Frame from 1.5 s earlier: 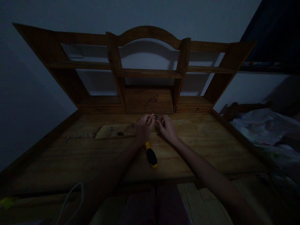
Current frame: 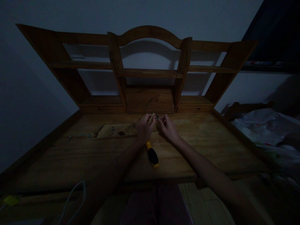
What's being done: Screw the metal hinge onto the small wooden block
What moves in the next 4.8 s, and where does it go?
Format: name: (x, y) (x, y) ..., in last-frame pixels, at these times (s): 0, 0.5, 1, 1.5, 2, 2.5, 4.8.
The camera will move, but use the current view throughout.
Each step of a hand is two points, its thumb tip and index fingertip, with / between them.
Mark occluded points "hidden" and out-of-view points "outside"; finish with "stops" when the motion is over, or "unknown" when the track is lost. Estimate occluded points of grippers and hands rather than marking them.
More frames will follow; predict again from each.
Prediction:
small wooden block: (151, 119) (151, 119) (152, 119) (152, 119) (152, 119) (152, 118) (75, 144)
small metal hinge: (157, 116) (157, 116) (157, 116) (157, 117) (157, 116) (157, 117) (84, 134)
left hand: (155, 117)/(153, 117) (155, 118)/(154, 118) (155, 117)/(154, 117) (155, 118)/(154, 117) (154, 117)/(154, 117) (154, 117)/(153, 117) (74, 136)/(73, 137)
right hand: (160, 120)/(160, 121) (160, 119)/(158, 124) (158, 120)/(160, 124) (158, 120)/(160, 122) (159, 119)/(160, 122) (160, 121)/(161, 122) (89, 137)/(94, 133)

